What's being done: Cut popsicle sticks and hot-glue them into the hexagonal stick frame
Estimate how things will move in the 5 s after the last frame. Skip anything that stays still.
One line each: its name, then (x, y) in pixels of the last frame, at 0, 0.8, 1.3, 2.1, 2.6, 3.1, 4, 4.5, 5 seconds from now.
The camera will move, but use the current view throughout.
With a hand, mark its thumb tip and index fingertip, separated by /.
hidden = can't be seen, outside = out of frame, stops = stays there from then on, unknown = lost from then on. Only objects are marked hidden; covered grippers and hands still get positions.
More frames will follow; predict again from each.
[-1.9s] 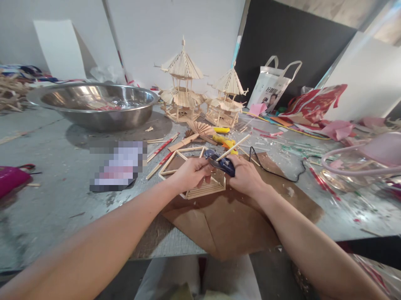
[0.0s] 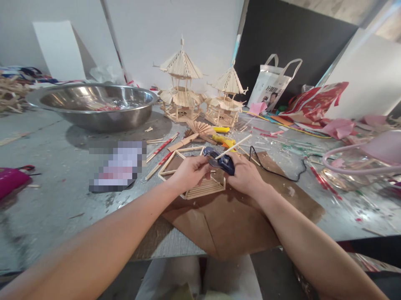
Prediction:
long wooden stick: (231, 148) (230, 146) (230, 144) (229, 147) (230, 148) (230, 142) (221, 141) (214, 141) (215, 142)
left hand: (211, 167)/(210, 173) (215, 167)/(215, 173) (215, 164)/(212, 171) (211, 166)/(212, 174) (208, 166)/(213, 171) (216, 166)/(214, 162) (216, 163)/(210, 157) (211, 158)/(205, 151) (209, 156)/(200, 147)
right hand: (227, 174)/(224, 158) (227, 174)/(226, 163) (227, 174)/(228, 167) (225, 173)/(224, 159) (228, 174)/(223, 157) (227, 173)/(227, 165) (223, 179)/(223, 159) (224, 173)/(230, 169) (224, 160)/(231, 169)

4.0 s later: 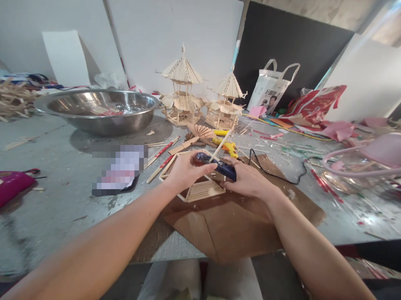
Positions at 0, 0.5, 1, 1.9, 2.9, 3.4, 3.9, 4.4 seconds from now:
dark blue cutting pliers: (219, 167) (218, 164) (215, 162) (219, 160) (219, 162) (219, 161) (223, 157) (241, 145)
long wooden stick: (221, 144) (214, 144) (213, 145) (215, 146) (215, 146) (215, 147) (220, 168) (220, 168)
left hand: (216, 166)/(211, 160) (211, 161)/(206, 155) (209, 159)/(200, 150) (223, 186)/(228, 172) (208, 163)/(205, 168) (208, 163)/(205, 168) (206, 162)/(201, 172) (204, 158)/(201, 168)
right hand: (224, 182)/(223, 162) (225, 176)/(230, 171) (224, 163)/(232, 172) (225, 161)/(234, 170) (228, 175)/(230, 170) (226, 174)/(231, 169) (231, 168)/(236, 165) (238, 155)/(248, 150)

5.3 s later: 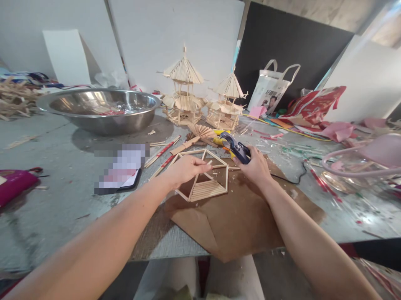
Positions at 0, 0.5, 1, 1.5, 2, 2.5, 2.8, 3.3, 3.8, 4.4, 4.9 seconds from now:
dark blue cutting pliers: (237, 148) (235, 150) (234, 151) (233, 151) (233, 151) (227, 155) (223, 159) stops
short cut piece of wooden stick: (210, 163) (209, 173) (209, 176) (209, 178) (209, 178) (212, 160) (207, 159) (206, 159) (205, 160) (204, 159) (207, 154)
left hand: (213, 168)/(211, 171) (209, 175)/(206, 178) (209, 179)/(207, 183) (207, 179)/(208, 181) (209, 180)/(208, 181) (213, 162)/(212, 168) (209, 163)/(211, 168) (207, 166)/(211, 171) (209, 164)/(207, 171) (210, 161)/(209, 170) (210, 161)/(209, 163)
right hand: (234, 159)/(242, 150) (233, 162)/(240, 150) (232, 163)/(239, 151) (232, 163)/(238, 151) (231, 163)/(238, 151) (229, 167)/(231, 153) (227, 171)/(227, 156) (227, 171)/(228, 156) (229, 172)/(230, 164) (228, 171)/(231, 167) (229, 171)/(230, 156)

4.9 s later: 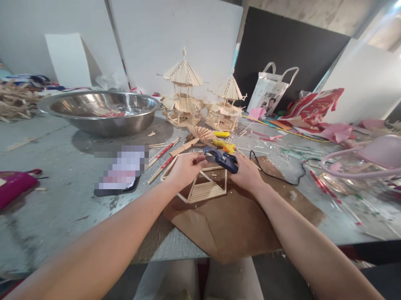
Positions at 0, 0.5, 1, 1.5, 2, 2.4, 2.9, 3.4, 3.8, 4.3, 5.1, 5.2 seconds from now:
short cut piece of wooden stick: (206, 156) (202, 158) (202, 159) (202, 159) (202, 159) (202, 159) (202, 158) (206, 157) (206, 154) (209, 174) (209, 178) (209, 178)
left hand: (209, 163)/(209, 165) (210, 163)/(209, 162) (212, 164)/(211, 162) (213, 164)/(214, 159) (210, 164)/(213, 160) (209, 163)/(213, 161) (211, 164)/(210, 168) (211, 162)/(210, 165) (210, 156)/(210, 160) (208, 178)/(205, 178) (208, 182)/(208, 182) (208, 182)/(208, 182)
right hand: (229, 172)/(230, 158) (228, 174)/(227, 158) (228, 175)/(228, 159) (228, 174)/(227, 159) (228, 174)/(228, 159) (228, 174)/(228, 163) (227, 174)/(230, 167) (228, 171)/(231, 166) (231, 169)/(232, 157) stops

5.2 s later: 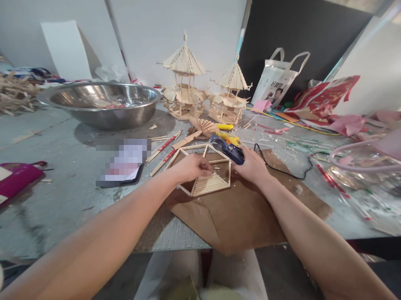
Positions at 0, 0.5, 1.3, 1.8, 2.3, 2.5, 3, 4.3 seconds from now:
short cut piece of wooden stick: (211, 171) (212, 171) (210, 171) (211, 172) (210, 151) (209, 151) (207, 152) (205, 153)
left hand: (211, 175)/(210, 175) (210, 175)/(209, 175) (210, 175)/(209, 175) (210, 176)/(210, 177) (212, 156)/(209, 161) (213, 154)/(210, 157) (212, 155)/(211, 161) (215, 156)/(211, 162)

